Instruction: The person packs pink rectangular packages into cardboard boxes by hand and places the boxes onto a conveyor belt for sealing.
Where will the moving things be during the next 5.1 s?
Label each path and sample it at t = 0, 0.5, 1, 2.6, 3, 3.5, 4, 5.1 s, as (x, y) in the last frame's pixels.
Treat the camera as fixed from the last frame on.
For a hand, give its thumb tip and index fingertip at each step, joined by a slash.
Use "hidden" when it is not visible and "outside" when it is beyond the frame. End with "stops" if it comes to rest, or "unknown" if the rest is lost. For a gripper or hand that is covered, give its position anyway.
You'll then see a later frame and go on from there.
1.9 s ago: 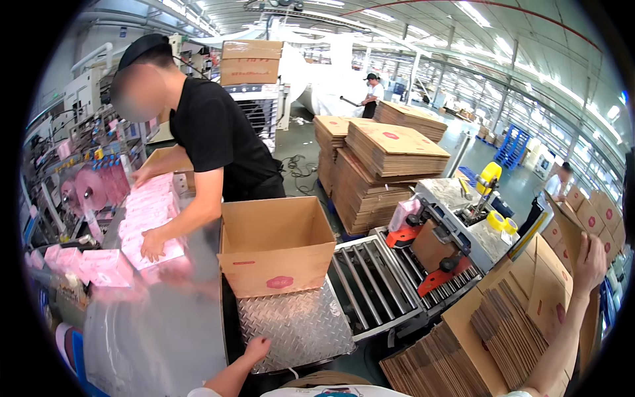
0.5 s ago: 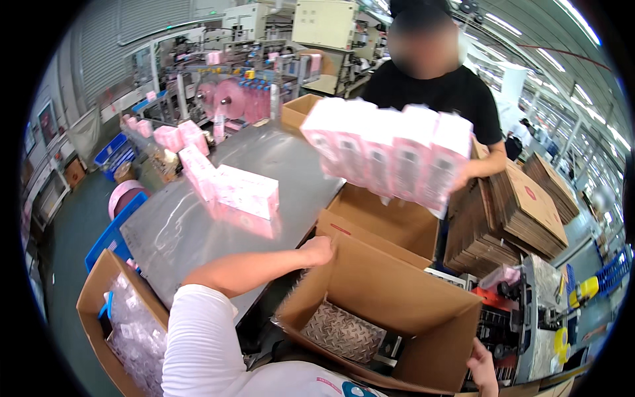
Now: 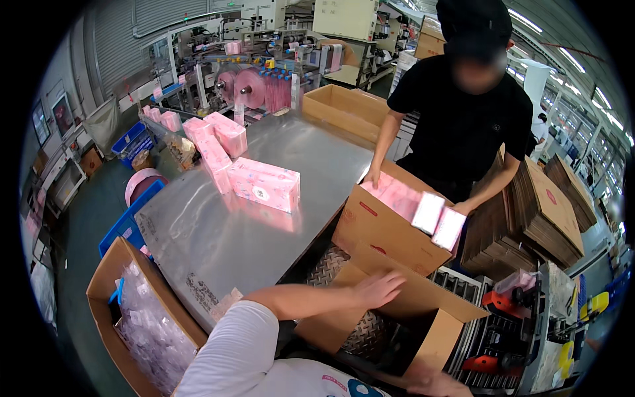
brown cardboard box: (392, 318) (362, 308) (415, 314) (354, 303) stops
row of five pink packages: (238, 164) (238, 164) (238, 164) (224, 146) (224, 149) (209, 217) (237, 224) (356, 314)
left hand: (398, 297)/(400, 280) (332, 277)/(333, 253) (344, 269)/(353, 273) (213, 165)/(195, 154) (211, 171)/(202, 156) (189, 255)/(164, 226) (187, 220)/(194, 226) (146, 278)/(138, 266)
right hand: (407, 392)/(410, 370) (420, 344)/(411, 341) (464, 332)/(467, 327) (287, 135)/(296, 118) (277, 143)/(279, 128) (276, 217)/(284, 207) (308, 212)/(308, 224) (375, 316)/(398, 310)

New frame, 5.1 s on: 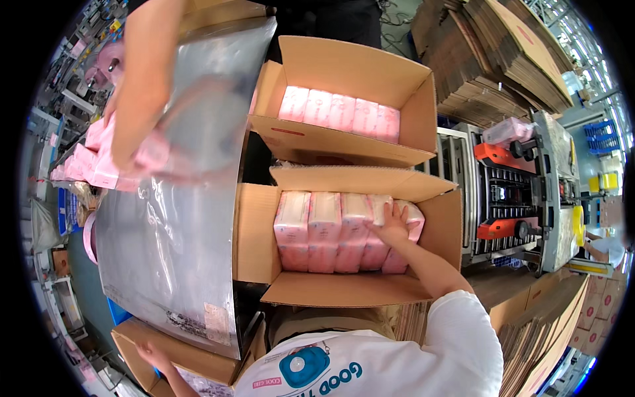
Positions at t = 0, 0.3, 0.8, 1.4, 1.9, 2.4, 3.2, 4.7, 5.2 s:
row of five pink packages: (345, 233) (347, 240) (344, 241) (340, 229) (327, 233) stops
pink rectangular package: hidden hidden hidden hidden hidden (80, 175) (80, 175) (113, 309) (105, 300)
pink rectangular package: hidden hidden hidden hidden hidden hidden (60, 175) (107, 282) (105, 276)
pink rectangular package: hidden hidden hidden hidden hidden hidden (42, 187) (42, 187) (99, 250)
small clear plastic packet: hidden hidden hidden (161, 352) (199, 291) hidden hidden hidden hidden
left hand: (154, 339)/(142, 335) (213, 367)/(219, 372) (191, 333)/(192, 334) (156, 354)/(153, 348) (194, 287)/(194, 273) (232, 253)/(244, 246) (121, 229)/(118, 224) (133, 290)/(116, 285) (130, 282)/(113, 275)
right hand: (368, 227)/(391, 205) (365, 208)/(383, 202) (312, 204)/(316, 190) (322, 206)/(324, 195) (259, 229)/(254, 225) (372, 207)/(371, 199) (365, 231)/(365, 219) (104, 235)/(101, 219) (131, 231)/(120, 206)

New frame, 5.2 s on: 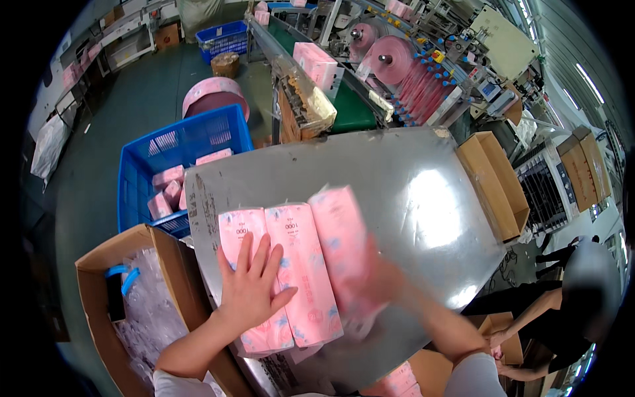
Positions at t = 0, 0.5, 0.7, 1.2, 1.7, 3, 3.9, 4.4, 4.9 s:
pink rectangular package: (253, 280) (252, 276) (253, 275) (259, 287) (241, 303) (248, 295) (438, 354) (417, 389) (393, 386)
pink rectangular package: (303, 273) (302, 275) (305, 274) (308, 277) (301, 285) (296, 299) (436, 377) outside (389, 394)
pink rectangular package: (343, 253) (351, 278) (351, 278) (351, 278) (351, 278) (351, 278) outside outside outside
pink rectangular package: (317, 66) (353, 110) (365, 143) (380, 208) (381, 268) (386, 278) outside outside outside
pink rectangular package: hidden (268, 26) (268, 26) (268, 26) (268, 26) (389, 162) outside outside outside
left hand: (290, 291)/(274, 251) (294, 296)/(278, 255) (296, 298)/(281, 257) (300, 287)/(289, 247) (292, 292)/(280, 253) (242, 288)/(232, 266) (406, 359)/(407, 342) (404, 391)/(421, 372) (401, 386)/(416, 368)
right hand: (353, 265)/(366, 229) (375, 145)/(393, 113) (368, 157)/(388, 125) (381, 233)/(401, 192) (375, 298)/(402, 257) (397, 184)/(415, 157) outside outside outside

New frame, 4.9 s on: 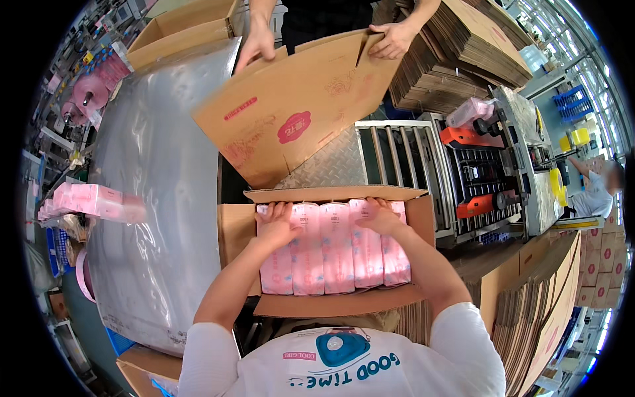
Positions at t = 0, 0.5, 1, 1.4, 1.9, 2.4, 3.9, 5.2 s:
brown cardboard box: (332, 250) (343, 240) (388, 236) (379, 229) (401, 199) (466, 165) (505, 184) hidden
brown cardboard box: hidden hidden hidden hidden (552, 310) (552, 310) (559, 311) (360, 216)
pink rectangular package: (307, 249) (318, 244) (318, 244) (318, 244) hidden hidden hidden hidden
pink rectangular package: (337, 248) (350, 240) (350, 240) (350, 240) hidden hidden hidden hidden
pink rectangular package: (366, 244) (484, 225) (484, 225) (484, 225) hidden hidden hidden hidden
pink rectangular package: (395, 243) (403, 229) hidden hidden hidden hidden hidden hidden
left hand: (298, 233)/(287, 205) (285, 291)/(290, 287) (349, 268)/(344, 237) (329, 179)/(323, 169) (343, 227)/(318, 216) (408, 176)/(386, 165) (272, 275)/(266, 277) (326, 241)/(312, 226)
right hand: (360, 224)/(370, 198) (435, 227)/(440, 229) (433, 277)/(434, 258) (420, 238)/(445, 213) (441, 197)/(458, 191) (459, 167)/(469, 158) (552, 342)/(557, 339) (454, 194)/(472, 194)

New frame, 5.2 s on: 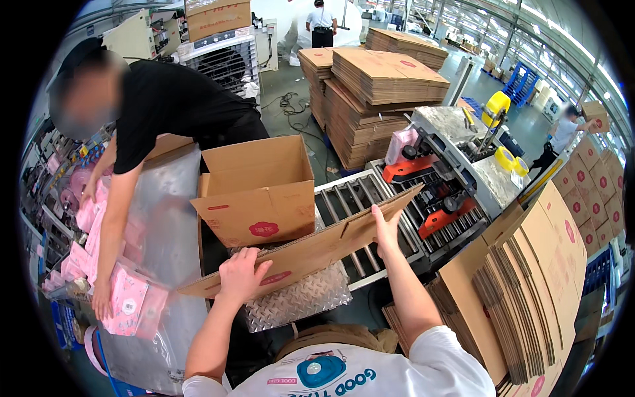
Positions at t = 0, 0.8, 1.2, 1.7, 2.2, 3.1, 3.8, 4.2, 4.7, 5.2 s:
brown cardboard box: (303, 250) (305, 248) (307, 252) (311, 248) (308, 254) (310, 278) (307, 287) (285, 275) (301, 259) (292, 270)
left hand: (268, 265)/(255, 255) (265, 268)/(254, 251) (267, 270)/(256, 253) (268, 269)/(258, 251) (270, 273)/(259, 254) (262, 267)/(248, 251) (273, 297)/(261, 269) (219, 281)/(203, 270) (246, 288)/(250, 278) (229, 336)/(227, 342)
right hand: (376, 209)/(403, 204) (395, 216)/(406, 196) (438, 196)/(434, 201) (413, 377)/(412, 378) (381, 223)/(398, 213) (378, 288)/(377, 262) (388, 251)/(388, 239) (363, 258)/(355, 262) (329, 294)/(311, 274) (362, 239)/(356, 233)

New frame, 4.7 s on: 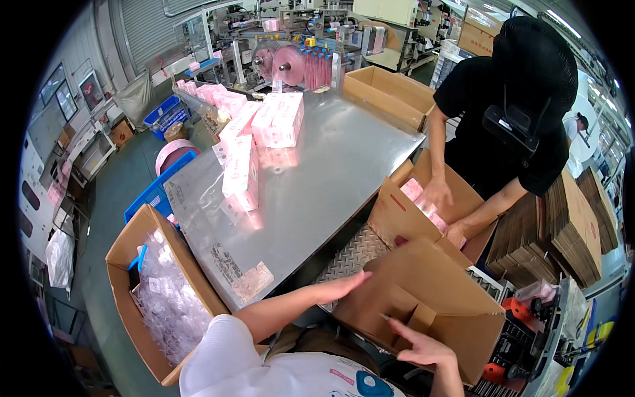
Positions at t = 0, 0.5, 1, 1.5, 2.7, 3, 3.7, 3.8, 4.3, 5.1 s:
brown cardboard box: (422, 308) (393, 298) (386, 294) stops
row of five pink packages: (258, 134) (258, 134) (258, 134) (265, 140) (307, 211) (399, 297) (377, 308) (377, 313) (369, 307) (359, 303)
left hand: (364, 279)/(368, 273) (291, 278)/(282, 278) (255, 199)/(257, 199) (258, 125)/(245, 109) (233, 183)/(240, 184) (334, 283)/(343, 278) (152, 276)/(149, 276) (165, 301)/(165, 307) (208, 298)/(208, 304) (223, 229)/(233, 228)
right hand: (409, 349)/(412, 322) (453, 331)/(453, 323) (412, 240)/(431, 214) (283, 114)/(303, 96) (396, 216)/(398, 216) (440, 341)/(443, 332) (400, 302)/(420, 302) (398, 300)/(416, 303) (356, 278)/(374, 270) (333, 270)/(333, 256)

